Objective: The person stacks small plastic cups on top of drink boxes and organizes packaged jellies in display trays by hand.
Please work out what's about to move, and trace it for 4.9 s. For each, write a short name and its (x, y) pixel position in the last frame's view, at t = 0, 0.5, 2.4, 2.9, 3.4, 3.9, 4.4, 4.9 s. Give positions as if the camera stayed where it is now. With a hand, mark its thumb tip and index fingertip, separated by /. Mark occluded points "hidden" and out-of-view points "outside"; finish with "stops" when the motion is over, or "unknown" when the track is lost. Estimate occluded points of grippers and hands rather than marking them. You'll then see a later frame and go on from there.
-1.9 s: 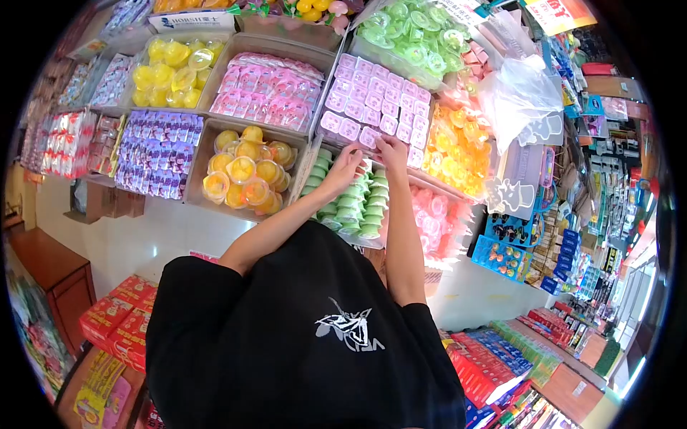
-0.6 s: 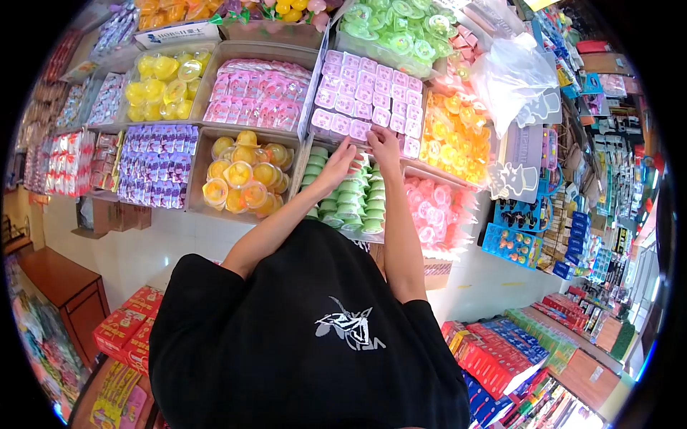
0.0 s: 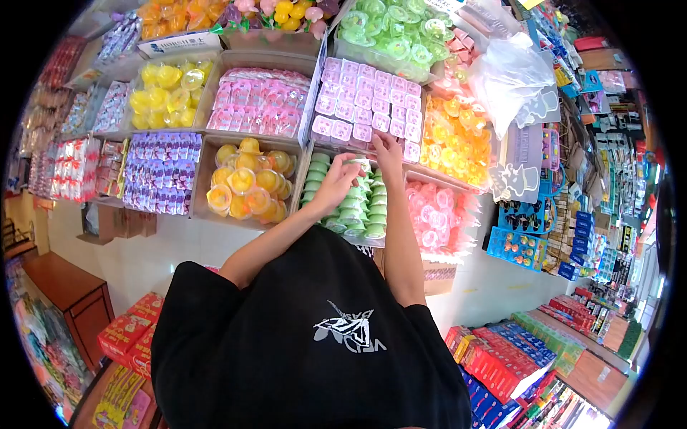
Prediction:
small lilac jelly cup: (360, 165) hidden hidden hidden hidden hidden hidden outside
left hand: (358, 164)/(358, 158) outside unknown
right hand: (373, 136)/(372, 132) (387, 190)/(398, 180) unknown

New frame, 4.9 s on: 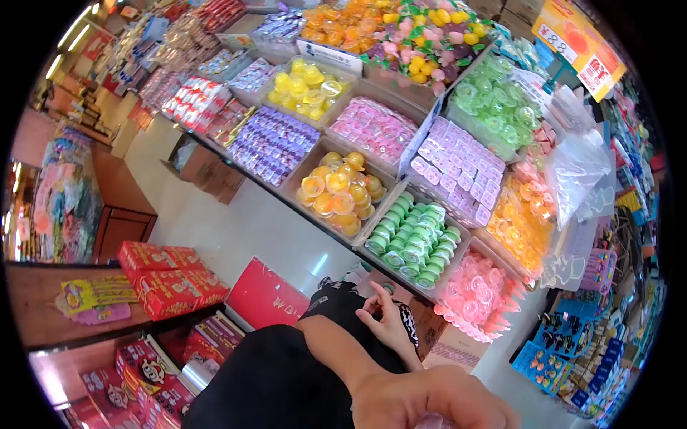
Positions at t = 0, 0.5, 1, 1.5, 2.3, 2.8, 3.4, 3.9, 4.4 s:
small lilac jelly cup: (432, 421) hidden hidden hidden hidden hidden hidden hidden outside
left hand: outside (501, 349)/(495, 342) (461, 314)/(467, 315) (393, 357)/(396, 357) (247, 382)/(253, 383) (254, 410)/(254, 408) outside outside outside
right hand: (358, 313)/(372, 282) (390, 313)/(395, 294) (399, 341)/(406, 315) (386, 352)/(386, 337) (277, 387)/(269, 372) (248, 407)/(241, 398) (235, 428)/(229, 422) outside outside

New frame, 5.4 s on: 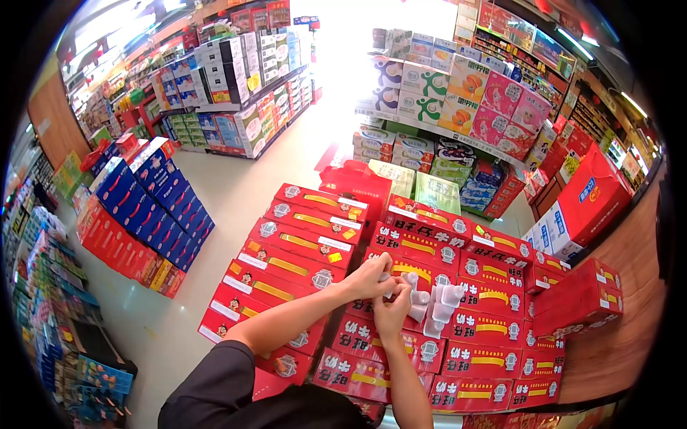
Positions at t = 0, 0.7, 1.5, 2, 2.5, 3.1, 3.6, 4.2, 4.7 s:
small lilac jelly cup: (384, 279) (392, 286) (392, 285) (393, 286) (393, 286) (393, 286) (395, 287) (400, 301) (412, 348)
left hand: (392, 275)/(385, 265) (385, 274)/(386, 278) (388, 272)/(392, 273) (388, 275)/(388, 277) (387, 276)/(387, 277) (385, 274)/(387, 278) (387, 276)/(385, 280) (391, 290)/(390, 290) (398, 336)/(396, 335)
right hand: (378, 287)/(393, 291) (384, 291)/(399, 293) (381, 289)/(395, 295) (382, 290)/(397, 295) (383, 288)/(398, 294) (383, 288)/(397, 295) (383, 290)/(398, 297) (384, 298)/(403, 306) (400, 344)/(415, 347)

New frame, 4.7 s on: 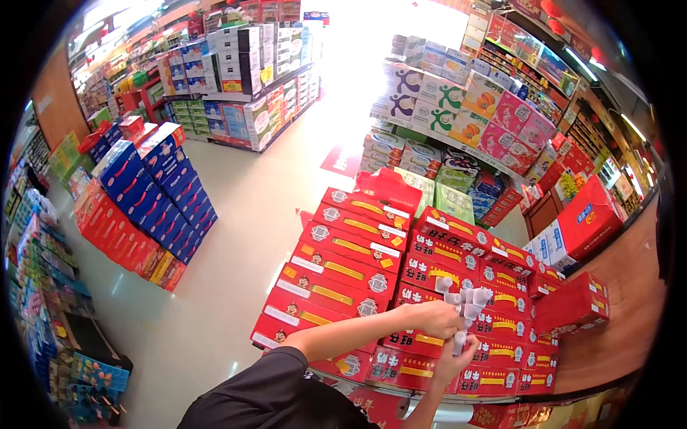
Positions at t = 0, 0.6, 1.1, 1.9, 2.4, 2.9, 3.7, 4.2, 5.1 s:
small lilac jelly cup: (459, 340) outside outside outside outside outside hidden hidden hidden
left hand: (450, 331)/(447, 330) (421, 428)/(421, 423) outside outside outside outside outside unknown
right hand: (450, 337)/(462, 339) outside outside outside outside outside outside unknown

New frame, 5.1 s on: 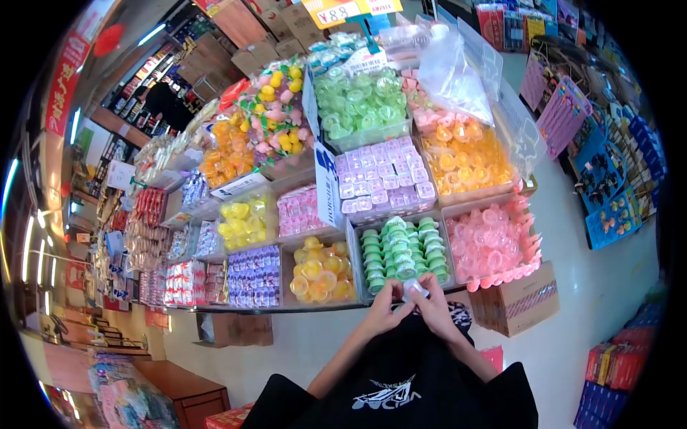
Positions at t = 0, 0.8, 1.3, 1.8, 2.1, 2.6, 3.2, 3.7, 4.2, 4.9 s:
small lilac jelly cup: (413, 289) (409, 212) (396, 197) stops
left hand: (413, 302)/(402, 291) (407, 221)/(401, 210) (403, 216)/(388, 199) (403, 226)/(384, 202) stops
right hand: (411, 289)/(415, 283) (415, 215)/(416, 216) (402, 198)/(403, 200) (403, 198)/(404, 198) (401, 200)/(403, 198) (401, 199)/(405, 196) (399, 197)/(401, 198) (397, 199)/(405, 193) (397, 213)/(411, 197) (367, 276)/(369, 255)

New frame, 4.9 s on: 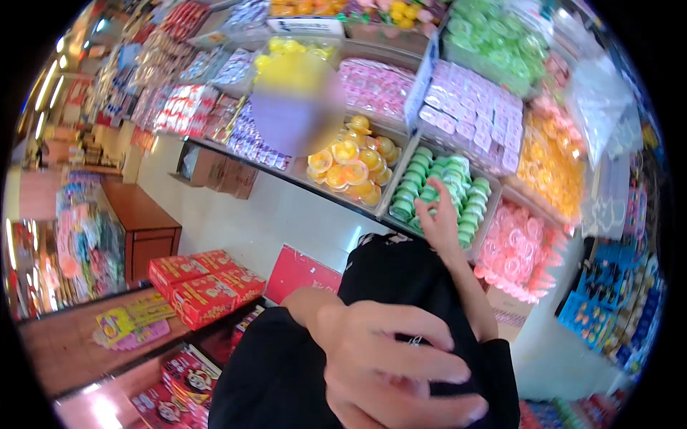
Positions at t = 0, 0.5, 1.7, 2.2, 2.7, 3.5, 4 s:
left hand: (418, 408)/(438, 413) (342, 293)/(338, 271) (289, 374)/(284, 368) (275, 411)/(269, 408) outside stops
right hand: (417, 203)/(431, 182) (331, 271)/(324, 250) (275, 380)/(274, 373) (270, 419)/(268, 413) outside outside outside

